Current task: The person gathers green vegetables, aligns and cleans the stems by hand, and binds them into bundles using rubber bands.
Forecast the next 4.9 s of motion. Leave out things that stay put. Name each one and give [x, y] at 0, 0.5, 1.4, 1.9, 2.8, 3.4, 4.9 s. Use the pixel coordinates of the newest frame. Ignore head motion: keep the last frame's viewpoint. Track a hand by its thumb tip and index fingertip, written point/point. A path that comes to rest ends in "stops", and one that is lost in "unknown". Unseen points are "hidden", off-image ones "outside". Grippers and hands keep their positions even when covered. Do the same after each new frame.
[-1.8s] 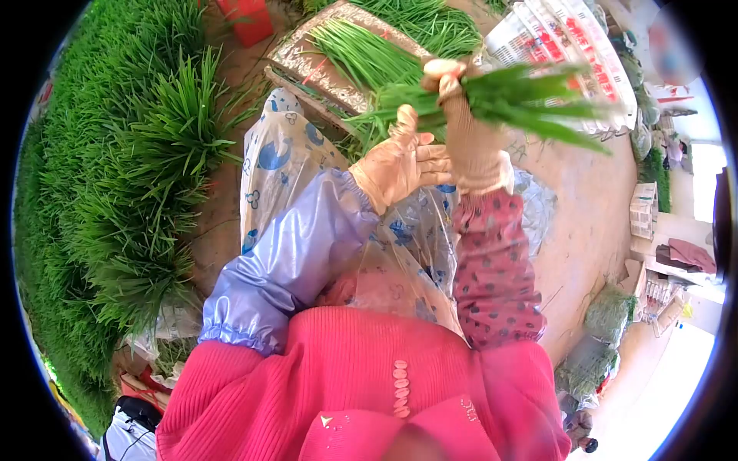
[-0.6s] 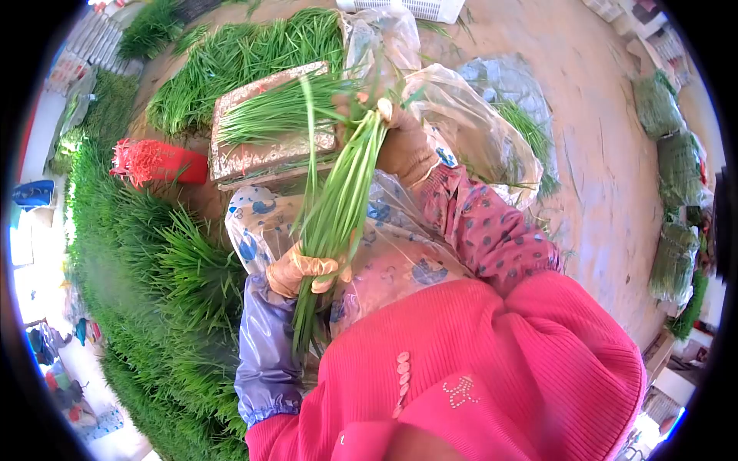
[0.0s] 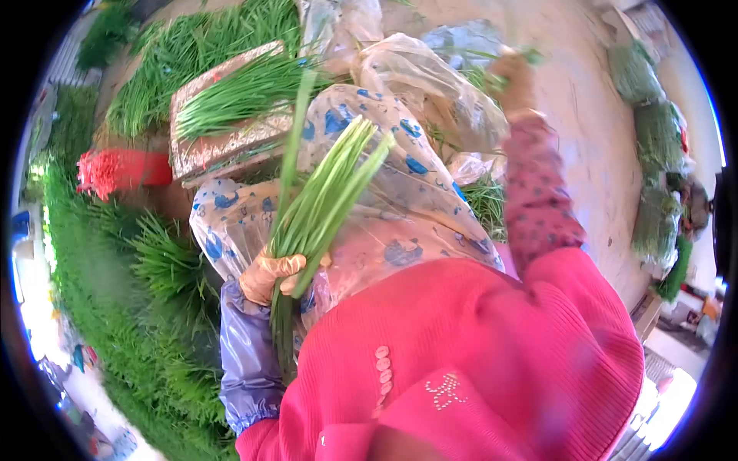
bunch of green chives: [321, 213] [320, 190] [332, 197] [347, 199] [336, 191] [340, 191] [334, 189]
left hand: [303, 261]/[321, 234] [299, 240]/[322, 214] [310, 239]/[325, 212] [331, 242]/[336, 208] [318, 234]/[319, 219] [322, 244]/[323, 224] [345, 238]/[347, 206]
right hand: [491, 73]/[495, 75] [479, 154]/[472, 120] [357, 119]/[352, 98] [387, 80]/[376, 76] [372, 143]/[362, 127] [403, 85]/[399, 79] [412, 71]/[404, 80]

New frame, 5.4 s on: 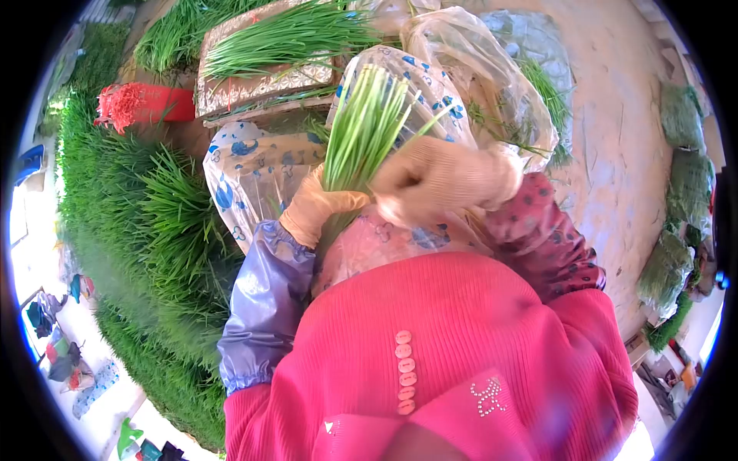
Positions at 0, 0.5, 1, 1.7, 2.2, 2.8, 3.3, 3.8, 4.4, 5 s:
bunch of green chives: [357, 144] [361, 148] [373, 148] outside [313, 27] [348, 66] [363, 19] outside [288, 46] [300, 33]
left hand: [364, 200]/[369, 165] [361, 209]/[371, 175] [375, 213]/[385, 178] [253, 160]/[249, 62] [256, 74]/outside [342, 114]/[365, 79] [375, 34]/[327, 0] [371, 143]/[384, 88] [259, 109]/[265, 78] [303, 45]/[303, 19]
right hand: [396, 218]/[412, 224] [457, 87]/[449, 53] [388, 103]/[356, 68] unknown

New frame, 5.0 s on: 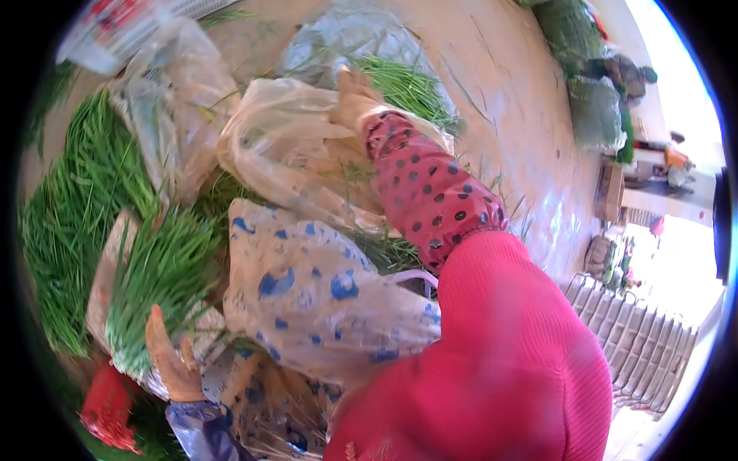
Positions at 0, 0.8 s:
translucent plastic bag: [311, 152] [329, 200]
left hand: [184, 335]/[153, 308] [287, 231]/[293, 210]
right hand: [332, 112]/[348, 65] [403, 143]/[420, 121]

